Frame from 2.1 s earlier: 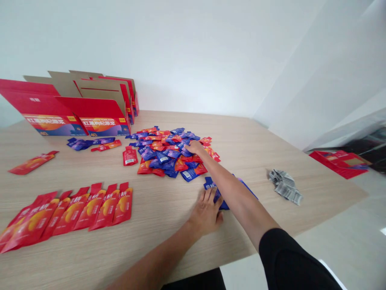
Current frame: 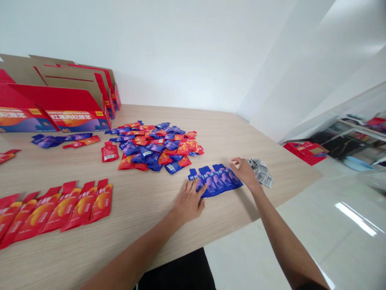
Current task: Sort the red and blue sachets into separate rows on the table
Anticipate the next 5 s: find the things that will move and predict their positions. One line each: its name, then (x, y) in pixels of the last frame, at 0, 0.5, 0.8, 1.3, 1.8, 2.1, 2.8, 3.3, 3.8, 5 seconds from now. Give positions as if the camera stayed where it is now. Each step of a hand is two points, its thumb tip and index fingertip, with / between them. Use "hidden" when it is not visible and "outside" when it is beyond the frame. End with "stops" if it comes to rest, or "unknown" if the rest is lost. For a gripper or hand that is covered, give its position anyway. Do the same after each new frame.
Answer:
blue sachet: (162, 134) (162, 134) (170, 138) (185, 147) (209, 179) (207, 180) (203, 181) stops
blue sachet: hidden hidden hidden hidden hidden hidden hidden (174, 146) (172, 146) (211, 177)
left hand: (203, 200)/(207, 185) (204, 202)/(203, 184) (204, 202)/(202, 188) (203, 200)/(199, 180) stops
right hand: (229, 163)/(229, 161) (164, 140)/(166, 145) unknown

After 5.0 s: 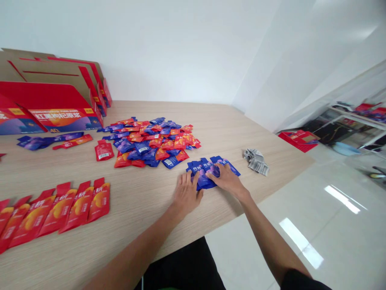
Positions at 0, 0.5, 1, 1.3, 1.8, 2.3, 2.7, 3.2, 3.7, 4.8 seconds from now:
blue sachet: (142, 148) (142, 148) (139, 148) (138, 143) (145, 148) (172, 144) (221, 166) stops
blue sachet: hidden hidden hidden hidden hidden (135, 154) (135, 154) (135, 154) (134, 156) (171, 149)
right hand: (208, 172)/(215, 165) (163, 142)/(166, 146) (135, 153)/(142, 145) (145, 142)/(145, 143) (144, 155)/(153, 145) (173, 152)/(179, 145) (220, 169)/(225, 164) (213, 160)/(217, 154) (127, 151)/(140, 147) (168, 157)/(171, 145)

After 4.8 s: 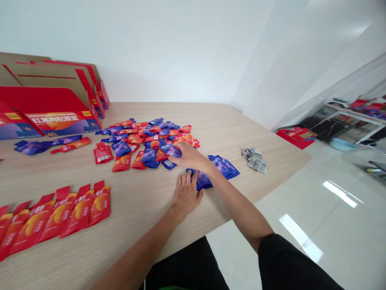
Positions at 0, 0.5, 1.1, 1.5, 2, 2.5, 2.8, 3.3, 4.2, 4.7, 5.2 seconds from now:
blue sachet: (171, 151) (236, 158) (229, 163) (228, 163) (229, 166) stops
blue sachet: hidden (150, 155) (150, 155) (150, 155) (150, 155) (150, 155) (150, 155) (150, 155) (149, 158) (189, 151) (239, 157)
right hand: (167, 158)/(170, 146) (233, 164)/(235, 155) (234, 164)/(230, 160) (234, 165)/(230, 160) (212, 157)/(207, 151) (212, 158)/(208, 159) (206, 158)/(202, 157) (200, 159)/(196, 158) (149, 159)/(148, 159) (197, 153)/(194, 155) (249, 164)/(246, 164)

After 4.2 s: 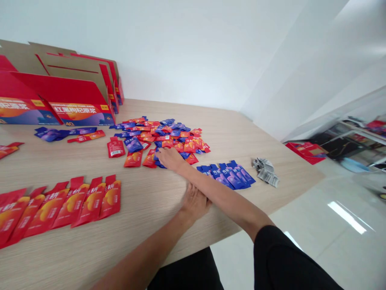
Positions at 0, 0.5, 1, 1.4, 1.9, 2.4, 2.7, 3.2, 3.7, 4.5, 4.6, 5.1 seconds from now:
blue sachet: (160, 157) (203, 154) (251, 167) (239, 172) stops
red sachet: hidden hidden (190, 146) (190, 146) (190, 146) (190, 146) (183, 148) (181, 150) (139, 193) (43, 218) (36, 216) (28, 215)
left hand: (211, 196)/(210, 179) (210, 196)/(209, 178) (209, 194)/(208, 178) (208, 194)/(207, 177) (209, 194)/(207, 177) (207, 200)/(209, 182) (197, 216)/(199, 196) (184, 219)/(184, 198) (136, 208)/(139, 200) (77, 219)/(46, 207) (66, 216)/(15, 206) (42, 221)/(22, 213)
right hand: (160, 158)/(159, 158) (211, 157)/(208, 160) (262, 175)/(258, 175) (250, 179)/(244, 179) (250, 183)/(244, 181) (187, 148)/(183, 149) (176, 151)/(175, 150) (182, 148)/(181, 151) (140, 230)/(144, 228) (56, 183)/(66, 184) (51, 182)/(59, 184) (53, 185)/(60, 185)

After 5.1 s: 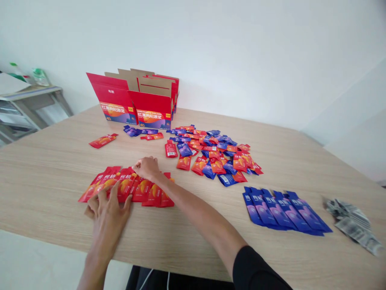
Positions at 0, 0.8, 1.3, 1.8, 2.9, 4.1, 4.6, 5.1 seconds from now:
red sachet: (184, 163) (184, 163) (182, 163) (179, 166) (143, 211) (135, 188) stops
left hand: (129, 192)/(119, 182) (141, 204)/(147, 197) (144, 211)/(156, 210) (156, 202)/(160, 202) (156, 212)/(152, 222) (135, 200)/(124, 195) (146, 205)/(143, 199) (159, 208)/(156, 207)
right hand: (133, 167)/(135, 168) (186, 155)/(189, 151) (182, 167)/(182, 165) (189, 167)/(193, 172) (143, 175)/(144, 183) (139, 171)/(145, 171) (145, 167)/(144, 168) (152, 166)/(149, 166)

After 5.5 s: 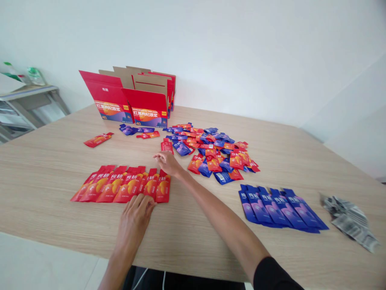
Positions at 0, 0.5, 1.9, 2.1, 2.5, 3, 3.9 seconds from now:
red sachet: (167, 147) (166, 148) (156, 195) (152, 194) (152, 189) (149, 189) (147, 188)
left hand: (153, 201)/(152, 208) (160, 205)/(158, 211) (161, 198)/(153, 197) (156, 198)/(152, 198) (156, 196)/(152, 189) (151, 201)/(142, 191) (148, 201)/(142, 194)
right hand: (157, 158)/(153, 159) (168, 154)/(166, 151) (163, 175)/(165, 182) (150, 173)/(155, 177) (150, 171)/(154, 172) (147, 169)/(150, 171) (150, 168)/(149, 171)

